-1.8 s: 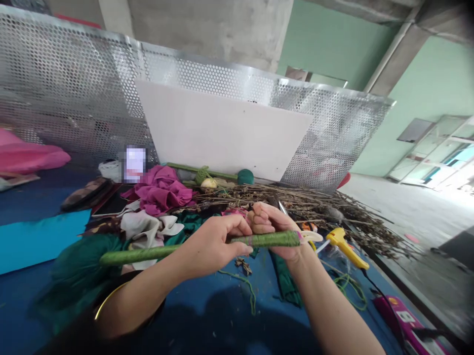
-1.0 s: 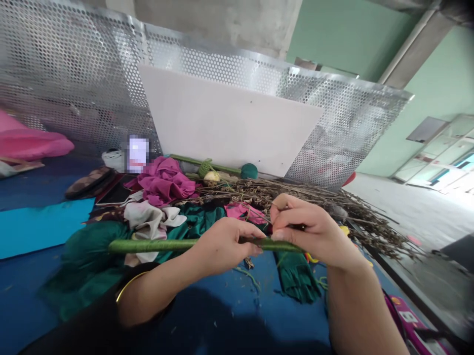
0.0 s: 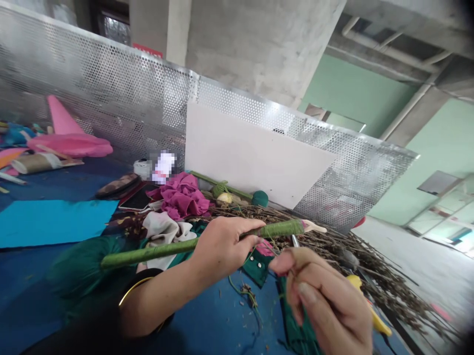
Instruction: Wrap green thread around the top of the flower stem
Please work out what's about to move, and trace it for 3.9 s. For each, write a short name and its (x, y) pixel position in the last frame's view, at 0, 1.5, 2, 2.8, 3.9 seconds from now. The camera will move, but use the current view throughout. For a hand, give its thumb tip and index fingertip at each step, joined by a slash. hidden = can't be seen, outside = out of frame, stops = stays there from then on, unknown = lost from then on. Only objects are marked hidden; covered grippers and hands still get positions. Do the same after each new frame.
green wrapped flower stem: (215, 242) (231, 265) (232, 279) (237, 269) (222, 250)
green thread: (271, 252) (253, 293) (263, 303) (292, 263) (277, 263)
left hand: (256, 237)/(263, 224) (262, 280)/(268, 278) (269, 298)/(274, 307) (272, 281)/(277, 281) (265, 248)/(272, 240)
right hand: (297, 285)/(294, 313) (277, 230)/(283, 253) (272, 245)/(276, 266) (319, 235)/(322, 250) (309, 270)/(305, 304)

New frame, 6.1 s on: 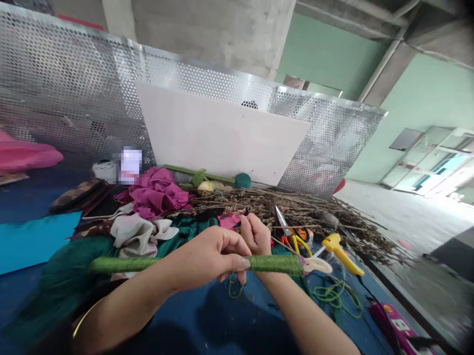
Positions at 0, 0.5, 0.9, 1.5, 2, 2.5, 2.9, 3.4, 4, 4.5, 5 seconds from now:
green wrapped flower stem: (211, 264) (209, 270) (210, 275) (196, 246) (185, 239) (184, 237) (180, 236) (180, 242) (171, 242) (164, 227) (169, 222)
green thread: (236, 284) (247, 243) (247, 236) (254, 243) (231, 241) (238, 233) (236, 233) (297, 227) (254, 213) (264, 225) (271, 232)
left hand: (249, 268)/(253, 273) (249, 275)/(248, 275) (251, 286)/(251, 291) (239, 237)/(244, 239) (229, 223)/(233, 224) (230, 221)/(232, 219) (230, 219)/(227, 223) (233, 227)/(226, 235) (230, 227)/(227, 233) (208, 212)/(210, 216) (227, 196)/(225, 206)
right hand: (240, 217)/(249, 235) (250, 218)/(252, 240) (247, 232)/(257, 249) (249, 248)/(272, 257) (250, 237)/(258, 260) (248, 226)/(253, 243) (229, 245)/(242, 266) (332, 198)/(340, 200) (359, 282)/(263, 267) unknown

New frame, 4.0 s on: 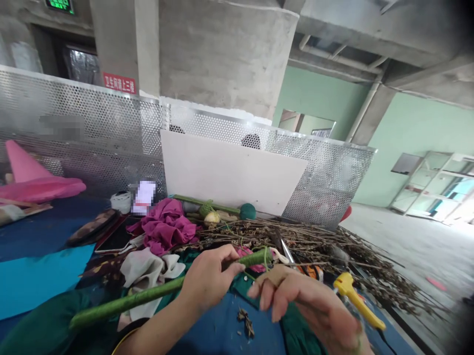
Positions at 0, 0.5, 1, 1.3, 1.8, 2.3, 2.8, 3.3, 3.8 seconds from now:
green wrapped flower stem: (185, 282) (182, 268) (193, 267) (193, 259) (216, 267) (223, 267) (224, 270) (229, 302) (239, 311)
green thread: (267, 261) (275, 269) (281, 275) (249, 257) (253, 281) (253, 276) (244, 293) (251, 261) (248, 272)
left hand: (240, 267)/(237, 273) (222, 252)/(223, 256) (242, 242)/(239, 249) (243, 233)/(241, 238) (257, 250)/(252, 256) (253, 269)/(258, 263) (253, 272)/(258, 262) (258, 313)/(260, 305) (266, 323)/(263, 327)

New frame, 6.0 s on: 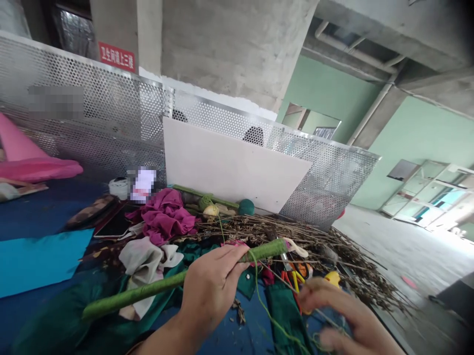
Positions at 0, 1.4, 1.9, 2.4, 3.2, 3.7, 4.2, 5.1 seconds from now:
green wrapped flower stem: (200, 275) (201, 278) (204, 275) (204, 276) (216, 287) (217, 293) (212, 288) (192, 278)
green thread: hidden (247, 296) (242, 312) (243, 312) (244, 306) (244, 306) (246, 297) (239, 297)
left hand: (242, 260)/(251, 249) (241, 265)/(252, 252) (241, 265)/(250, 257) (241, 273)/(247, 264) (255, 293)/(255, 291) (251, 300)/(259, 299) (248, 291)/(251, 294) (235, 260)/(245, 254)

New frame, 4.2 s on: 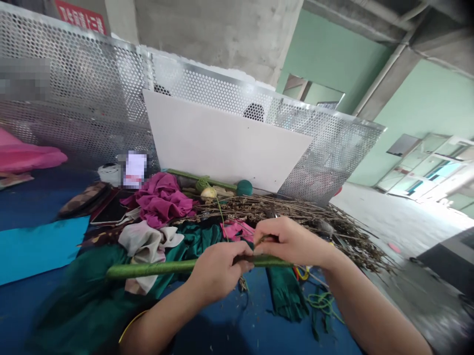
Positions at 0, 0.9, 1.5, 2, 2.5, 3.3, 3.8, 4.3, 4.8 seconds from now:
green wrapped flower stem: (211, 265) (189, 257) (202, 245) (197, 253) (195, 252) (201, 257) (205, 261) (212, 269) (209, 263)
green thread: (244, 271) (237, 271) (243, 243) (247, 245) (250, 247) (250, 260) (241, 275) (248, 237) (262, 241)
left hand: (247, 265)/(249, 268) (232, 238)/(242, 233) (231, 228)/(242, 222) (237, 239)/(247, 233) (237, 236)/(245, 230) (242, 250)/(249, 246) (249, 257)/(252, 257) (251, 272)/(257, 275) (248, 259)/(249, 266)
right hand: (256, 249)/(259, 254) (249, 259)/(247, 236) (285, 253)/(261, 269) unknown

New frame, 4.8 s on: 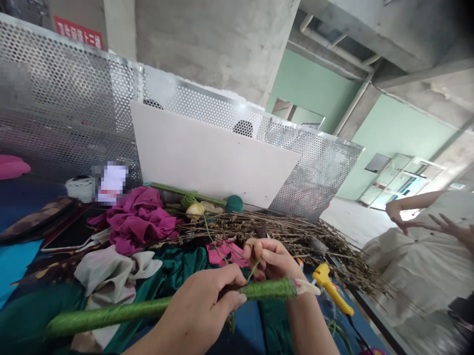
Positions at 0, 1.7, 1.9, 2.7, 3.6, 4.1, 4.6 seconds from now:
green wrapped flower stem: (189, 303) (173, 289) (169, 287) (184, 302) (193, 308) (187, 303) (171, 296)
green thread: (253, 270) hidden (237, 272) (237, 264) (239, 263) (256, 272) (263, 273)
left hand: (237, 295)/(237, 305) (225, 266)/(233, 261) (222, 263)/(229, 257) (240, 298)/(236, 294) (242, 310)/(250, 303) (242, 293)/(244, 300) (233, 272)/(240, 268)

